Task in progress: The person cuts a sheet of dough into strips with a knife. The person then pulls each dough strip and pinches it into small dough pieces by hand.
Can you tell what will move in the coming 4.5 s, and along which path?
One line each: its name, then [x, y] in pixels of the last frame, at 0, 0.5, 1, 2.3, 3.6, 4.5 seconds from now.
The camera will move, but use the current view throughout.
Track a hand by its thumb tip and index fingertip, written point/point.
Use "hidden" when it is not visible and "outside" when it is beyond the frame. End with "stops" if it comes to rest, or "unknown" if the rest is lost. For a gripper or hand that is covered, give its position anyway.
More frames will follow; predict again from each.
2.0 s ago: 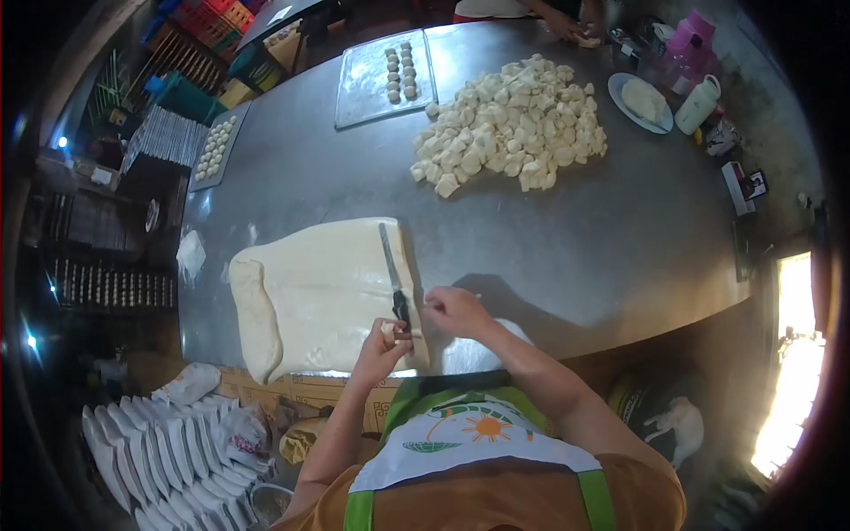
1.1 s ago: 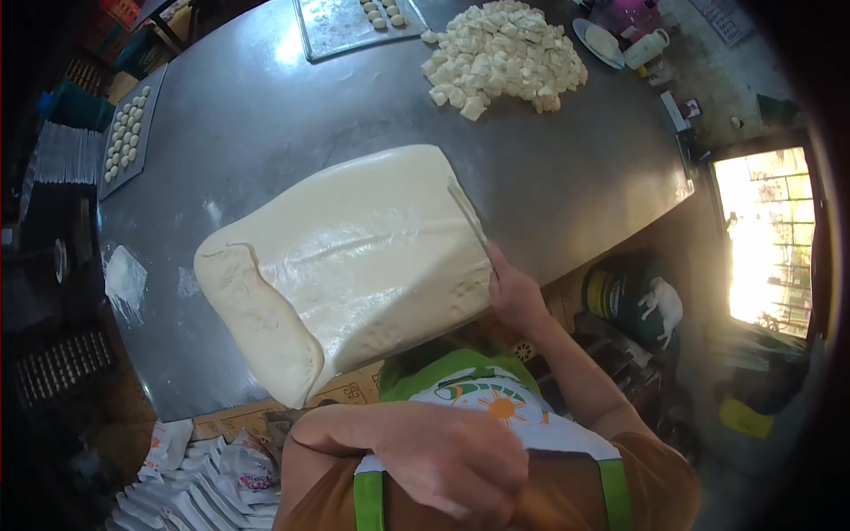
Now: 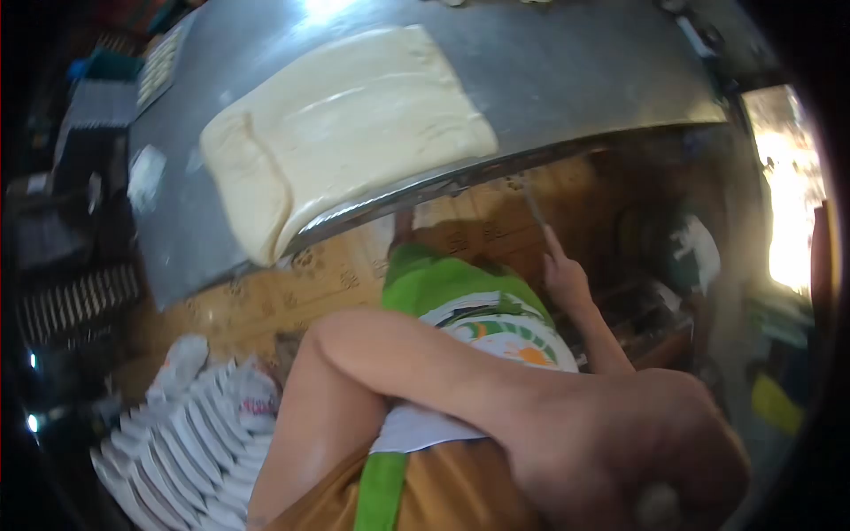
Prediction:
long knife with black handle: [541, 223] [443, 97] [494, 133] [414, 56] [368, 28] [383, 60]
small dough lump: [656, 504] hidden hidden [302, 176] hidden hidden
left hand: outside [129, 86]/[154, 99] [308, 365]/[367, 344] [324, 181]/[304, 187] [341, 198]/[334, 194] [345, 201]/[337, 196]
right hand: [547, 265]/[549, 232] [452, 131]/[451, 102] [504, 172]/[506, 138] [429, 88]/[422, 61] [383, 50]/[373, 31] [401, 90]/[391, 64]

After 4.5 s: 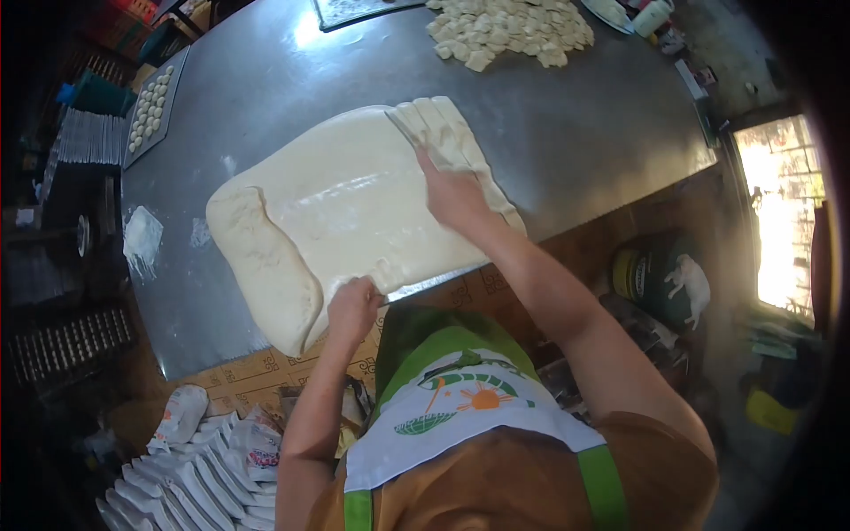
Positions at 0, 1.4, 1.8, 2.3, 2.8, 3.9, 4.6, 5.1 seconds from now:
long knife with black handle: [414, 143] [364, 119] [466, 283] [426, 233] [356, 226] stops
long dough strip: hidden hidden hidden hidden hidden [535, 130] [612, 90] [564, 40]
left hand: [378, 298]/[371, 293] [380, 296]/[370, 292] [378, 298]/[369, 291] [433, 312]/[430, 297] [386, 240]/[390, 211] [470, 196]/[459, 161] [454, 206]/[435, 186] [437, 178]/[423, 169]
right hand: [437, 185]/[424, 151] [387, 147]/[375, 120] [501, 333]/[484, 294] [450, 283]/[452, 239] [352, 120]/[362, 107] [585, 93]/[592, 77] unknown

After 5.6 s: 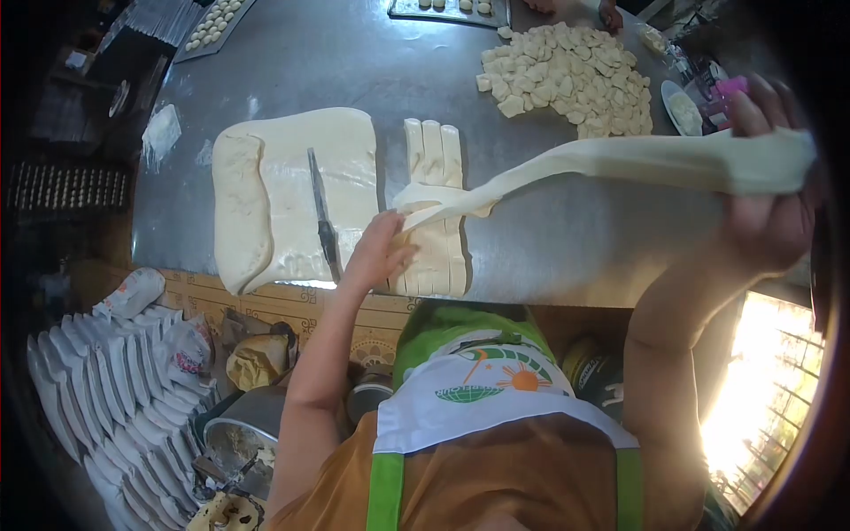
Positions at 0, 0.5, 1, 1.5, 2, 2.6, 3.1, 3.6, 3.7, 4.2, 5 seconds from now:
long dough strip: [571, 158] [605, 285] [623, 314] [619, 249] [630, 218] [588, 226] [580, 209] [573, 207] [580, 214] [584, 222] [577, 206]
left hand: [408, 256]/[400, 226] [429, 342]/[436, 324] [485, 358]/[504, 340] [612, 320]/[633, 291] [638, 251]/[651, 224] [610, 271]/[620, 260] [606, 234]/[620, 220] [624, 234]/[639, 224] [615, 236]/[629, 226] [617, 253]/[624, 241] [616, 231]/[634, 224]
right hand: [775, 124]/[757, 86] [815, 258]/[805, 223] [685, 293]/[703, 287] [641, 316]/[653, 302] [649, 254]/[657, 231] [614, 250]/[620, 237] [623, 249]/[626, 229] [609, 244]/[618, 224] [615, 253]/[622, 232] [624, 254]/[631, 243] [615, 243]/[623, 222]

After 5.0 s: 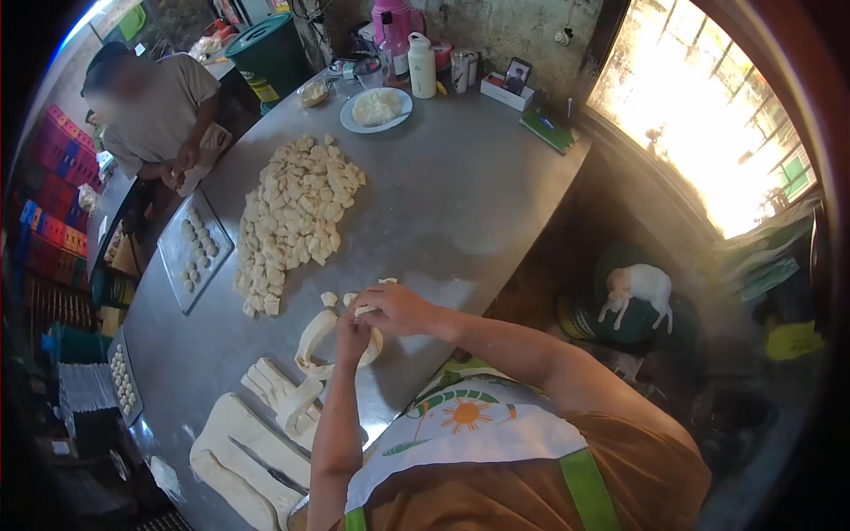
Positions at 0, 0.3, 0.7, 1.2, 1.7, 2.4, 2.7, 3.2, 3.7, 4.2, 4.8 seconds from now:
long dough strip: [311, 356] [313, 362] [318, 348] [325, 343] [311, 348] [314, 344] [318, 341] [315, 338] [312, 340] [330, 329] [325, 334]
left hand: [370, 313]/[370, 293] [384, 334]/[390, 315] [369, 308]/[370, 293] [382, 310]/[380, 296] [373, 329]/[372, 317] [368, 314]/[366, 297] [379, 315]/[375, 298] [353, 313]/[356, 295] [359, 318]/[356, 304] [387, 315]/[382, 294] [385, 336]/[386, 309]
right hand: [367, 330]/[360, 306] [392, 309]/[397, 292] [366, 329]/[360, 310] [379, 322]/[379, 303] [384, 308]/[389, 286] [377, 317]/[376, 300] [369, 307]/[370, 294] [357, 332]/[355, 318] [359, 314]/[360, 302] [384, 296]/[389, 280] [381, 297]/[385, 279]

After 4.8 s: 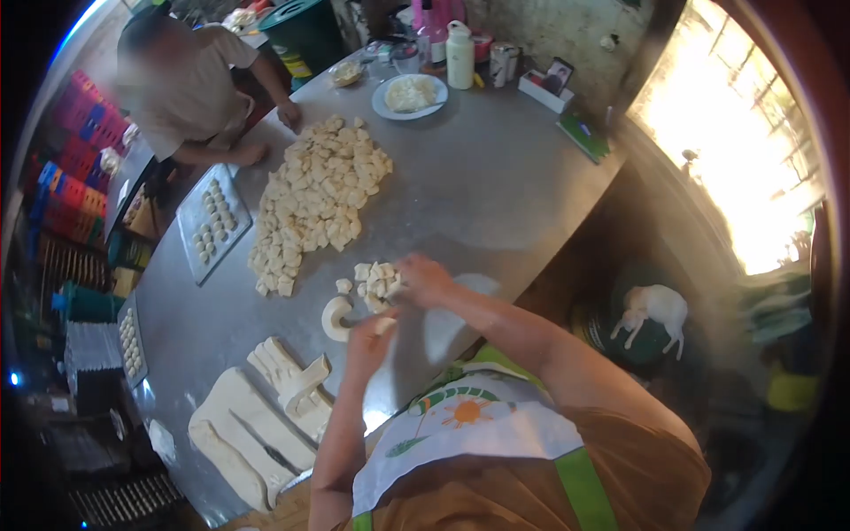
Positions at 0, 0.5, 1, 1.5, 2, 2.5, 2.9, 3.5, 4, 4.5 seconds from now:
long dough strip: [335, 325] [340, 318] [367, 303] [392, 330] [396, 340] [401, 334] [364, 321] [365, 322] [382, 322] [374, 327]
left hand: [395, 333]/[399, 307] [382, 324]/[384, 301] [369, 306]/[365, 285] [382, 312]/[381, 293] [387, 334]/[394, 318] [407, 336]/[407, 317] [368, 319]/[365, 296] [372, 317]/[372, 306] [376, 315]/[375, 304] [386, 338]/[383, 321]
right hand: [396, 292]/[402, 274] [371, 307]/[374, 291] [373, 320]/[367, 301] [382, 333]/[381, 316] [390, 301]/[395, 287] [395, 288]/[399, 278] [365, 337]/[363, 322] [364, 340]/[363, 323] [383, 321]/[388, 300] [385, 303]/[392, 287]

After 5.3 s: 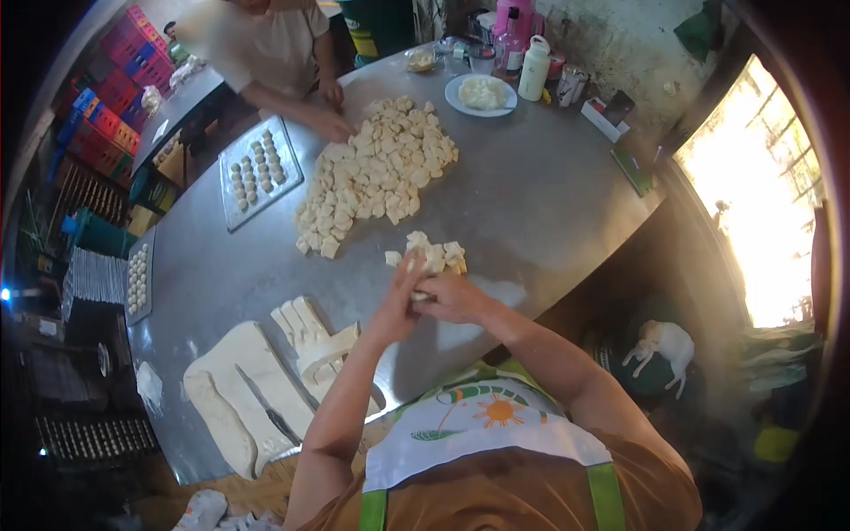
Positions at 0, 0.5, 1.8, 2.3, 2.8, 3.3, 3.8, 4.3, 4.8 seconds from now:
long dough strip: [325, 349] [325, 349] [325, 349] [328, 353] [346, 361] [399, 345] [387, 332] [418, 355] [409, 343]
left hand: [418, 290]/[421, 275] [436, 298]/[425, 282] [353, 294]/[358, 298] [343, 339]/[359, 334] [338, 394]/[323, 382] [355, 410]/[341, 409] [391, 369]/[378, 329] [423, 325]/[414, 298] [421, 320]/[414, 307]
right hand: [413, 301]/[418, 278] [462, 268]/[458, 234] [335, 291]/[339, 279] [338, 333]/[337, 317] [366, 358]/[366, 348] [459, 293]/[465, 282] [407, 347]/[418, 343] [381, 315]/[383, 304] [422, 326]/[420, 302]

